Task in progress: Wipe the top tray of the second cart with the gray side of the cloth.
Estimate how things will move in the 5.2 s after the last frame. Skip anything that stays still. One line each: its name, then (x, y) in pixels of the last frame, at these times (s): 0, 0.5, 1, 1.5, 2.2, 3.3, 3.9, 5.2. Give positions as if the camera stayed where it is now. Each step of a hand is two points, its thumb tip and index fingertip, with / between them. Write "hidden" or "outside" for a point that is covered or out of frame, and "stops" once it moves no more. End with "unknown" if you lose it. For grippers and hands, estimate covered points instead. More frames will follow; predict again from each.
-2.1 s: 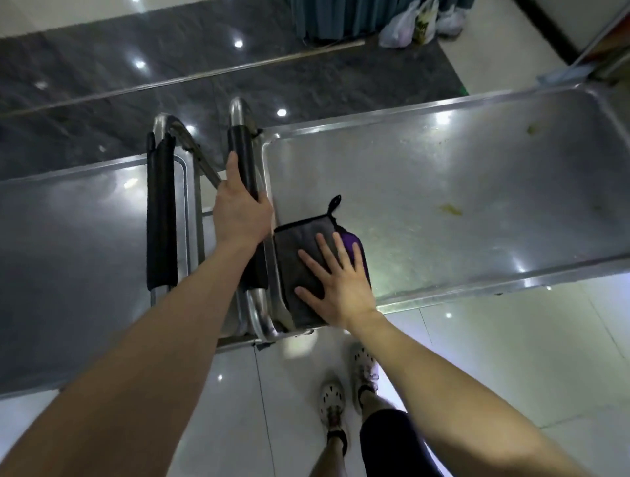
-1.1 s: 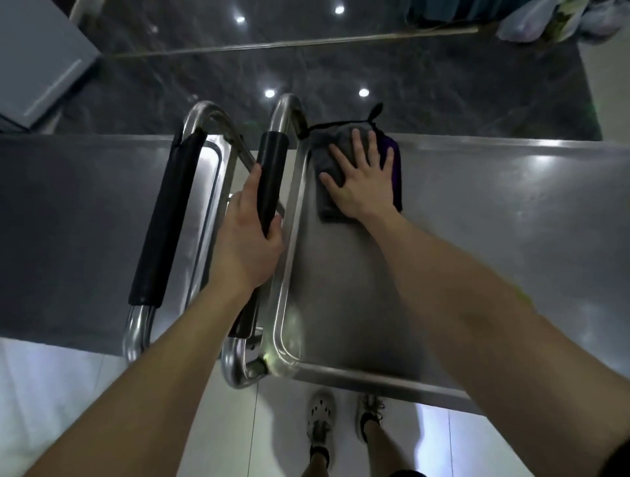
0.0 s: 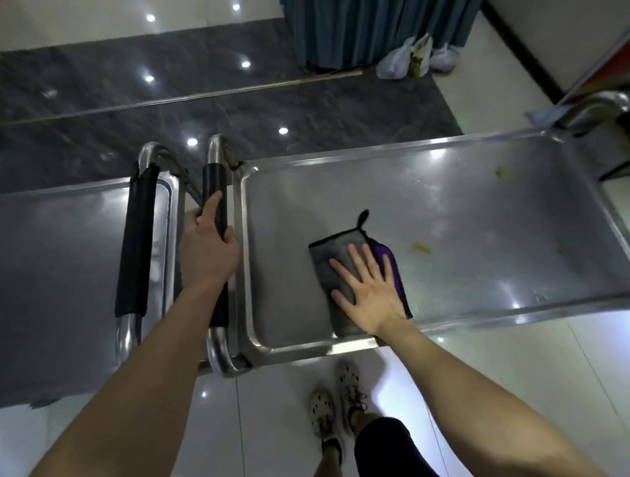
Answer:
gray and purple cloth: (355, 280) (390, 283) (472, 210) (423, 177) (362, 178) (469, 276) (498, 292) (527, 259)
left hand: (230, 227)/(217, 190) (361, 300)/(349, 221) (364, 298)/(351, 224) (369, 296)/(354, 220) (368, 292)/(354, 217) (350, 349)/(328, 307) (349, 373)/(324, 313) (480, 258)/(449, 238)
right hand: (337, 290)/(338, 259) (360, 287)/(371, 258) (443, 204)/(461, 187) (402, 177)/(404, 159) (343, 185)/(339, 165) (441, 270)/(460, 250) (475, 297)/(477, 266) (516, 277)/(501, 246)

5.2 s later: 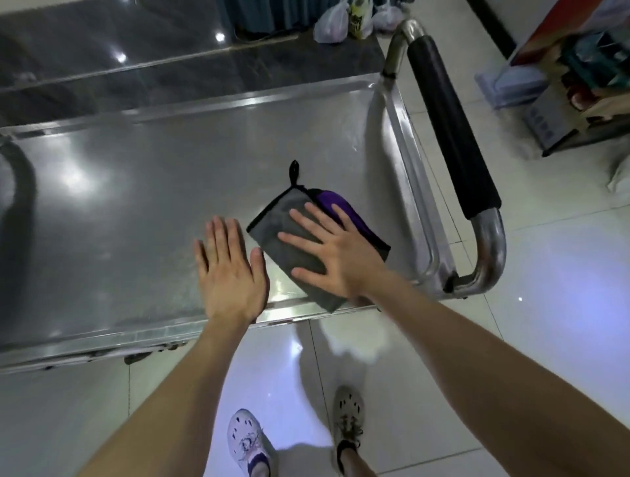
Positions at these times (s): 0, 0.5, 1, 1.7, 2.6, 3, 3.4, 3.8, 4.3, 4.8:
gray and purple cloth: (315, 246) (325, 114) (366, 104) (317, 264) (346, 108) (251, 166) (298, 112) (209, 180) (236, 206) (171, 234)
left hand: (252, 246)/(226, 222) (262, 239)/(234, 215) (261, 239)/(233, 213) (258, 233)/(236, 209) (238, 228)/(216, 153) (187, 210)/(183, 166) (162, 205)/(151, 146) (166, 200)/(154, 142) (148, 212)/(129, 174) outside
right hand: (295, 269)/(285, 230) (286, 121)/(298, 95) (334, 105)/(350, 82) (284, 280)/(296, 242) (311, 97)/(338, 83) (223, 176)/(231, 148) (264, 104)/(292, 88) (179, 199)/(181, 168) (199, 225)/(210, 190) (129, 258)/(135, 221)

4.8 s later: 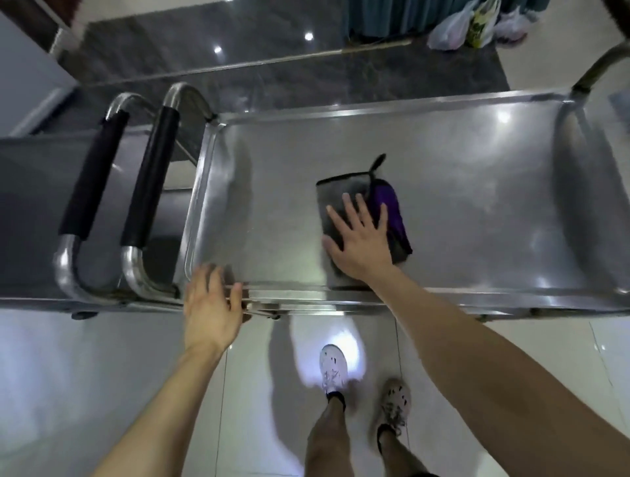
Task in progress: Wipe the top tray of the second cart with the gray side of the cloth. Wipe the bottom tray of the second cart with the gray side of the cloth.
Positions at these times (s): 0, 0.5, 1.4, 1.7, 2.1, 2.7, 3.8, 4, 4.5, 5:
gray and purple cloth: (361, 221) (274, 244) (228, 239) (298, 274) (320, 334) (297, 418) (290, 304) (287, 302) (285, 283) (316, 268)
left hand: (236, 283)/(224, 273) (151, 230)/(140, 202) (154, 227)/(140, 194) (157, 224)/(143, 193) (209, 301)/(204, 282) (284, 437)/(276, 421) (274, 284)/(263, 275) (264, 296)/(262, 288) (234, 283)/(239, 295) (235, 284)/(236, 290)
right hand: (326, 236)/(330, 206) (242, 260)/(251, 230) (199, 257)/(207, 231) (302, 308)/(281, 275) (320, 318)/(335, 317) (316, 412)/(318, 390) (304, 285)/(317, 282) (275, 306)/(279, 287) (265, 281)/(273, 259) (300, 266)/(310, 246)

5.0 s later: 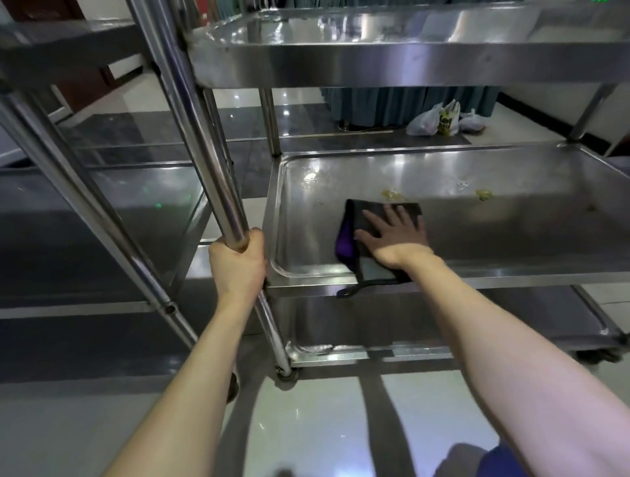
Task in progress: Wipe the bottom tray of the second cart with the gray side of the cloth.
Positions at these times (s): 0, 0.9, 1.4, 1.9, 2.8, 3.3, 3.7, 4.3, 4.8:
gray and purple cloth: (380, 241) (394, 232) (386, 241) (400, 246) (392, 226) (516, 228) (551, 230) (533, 229) (579, 235)
left hand: (257, 234)/(251, 259) (255, 236)/(252, 250) (256, 231)/(257, 247) (362, 249)/(351, 250) (353, 235)/(328, 218) (417, 225)/(390, 208) (476, 225)/(451, 210) (488, 233)/(451, 216) (482, 231)/(456, 215)
right hand: (357, 231)/(366, 211) (358, 222)/(383, 201) (361, 239)/(370, 212) (367, 248)/(376, 218) (370, 222)/(371, 198) (486, 222)/(491, 199) (532, 226)/(523, 201) (519, 231)/(508, 206) (551, 227)/(556, 205)

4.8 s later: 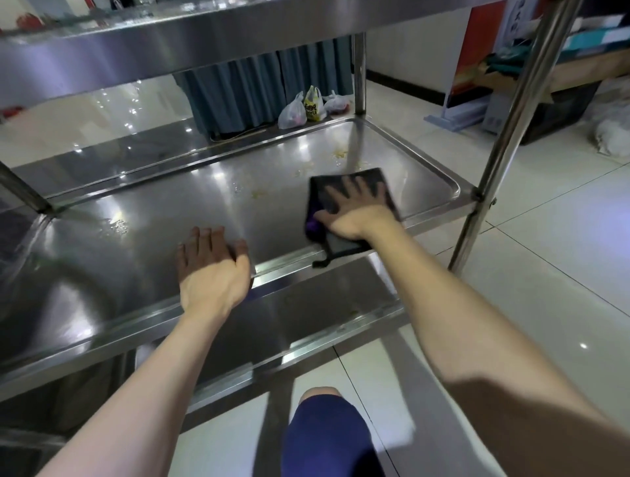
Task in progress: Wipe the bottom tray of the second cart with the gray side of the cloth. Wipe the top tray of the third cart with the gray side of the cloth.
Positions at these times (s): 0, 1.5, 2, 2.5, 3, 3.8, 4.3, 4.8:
gray and purple cloth: (349, 211) (354, 205) (435, 202) (281, 245) (170, 266) (29, 307) (78, 358) (7, 351)
left hand: (233, 243)/(216, 231) (234, 244)/(215, 232) (229, 245)/(212, 233) (182, 245)/(171, 229) (38, 304)/(34, 300) outside outside outside
right hand: (316, 213)/(329, 186) (321, 207)/(330, 181) (408, 198)/(415, 177) (243, 257)/(251, 223) (119, 284)/(133, 246) outside (75, 378)/(18, 362) (8, 358)/(17, 318)

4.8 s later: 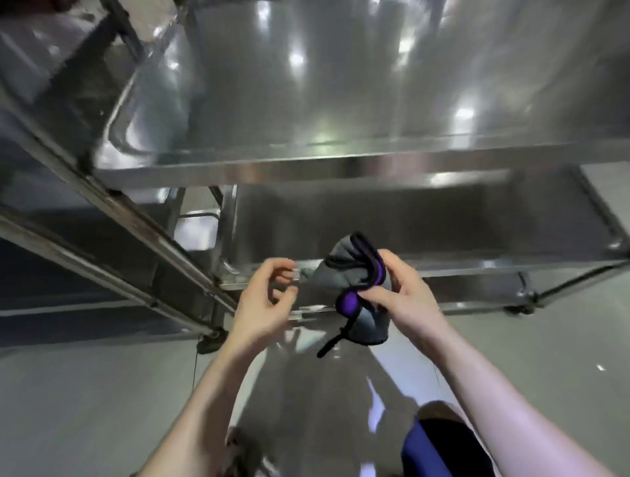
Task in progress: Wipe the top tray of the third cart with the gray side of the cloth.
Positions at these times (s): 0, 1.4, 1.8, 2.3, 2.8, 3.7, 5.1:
gray and purple cloth: (355, 288) hidden hidden outside outside outside outside

